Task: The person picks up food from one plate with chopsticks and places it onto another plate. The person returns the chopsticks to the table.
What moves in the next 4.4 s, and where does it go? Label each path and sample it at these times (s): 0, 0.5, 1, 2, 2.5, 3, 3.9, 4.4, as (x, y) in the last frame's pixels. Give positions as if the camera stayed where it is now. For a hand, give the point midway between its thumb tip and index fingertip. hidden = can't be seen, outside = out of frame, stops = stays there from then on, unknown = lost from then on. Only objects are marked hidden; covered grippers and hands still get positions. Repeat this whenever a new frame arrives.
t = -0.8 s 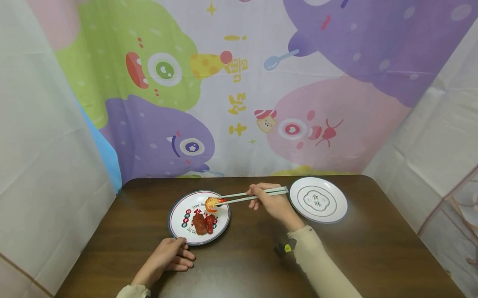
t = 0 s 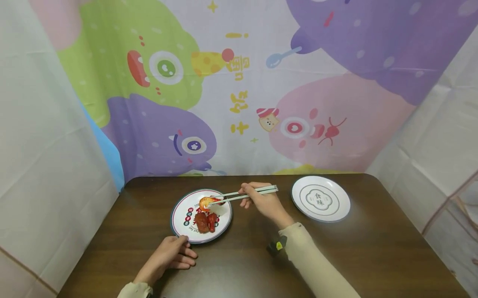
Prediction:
pale green chopsticks: (243, 195) (239, 195) (237, 195) (233, 196) (231, 197) (230, 199) (239, 199) (258, 199)
right hand: (238, 187) (235, 187) (233, 187) (228, 188) (226, 190) (224, 193) (235, 190) (251, 191)

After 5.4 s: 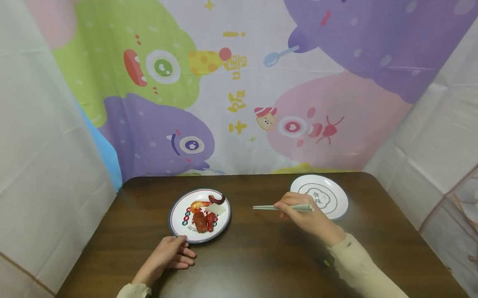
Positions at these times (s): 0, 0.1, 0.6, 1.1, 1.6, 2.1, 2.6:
pale green chopsticks: (282, 208) (284, 209) (283, 210) (281, 217) (274, 235) (270, 246) (267, 247)
right hand: (271, 206) (273, 207) (272, 211) (268, 219) (265, 240) (265, 251) (262, 253)

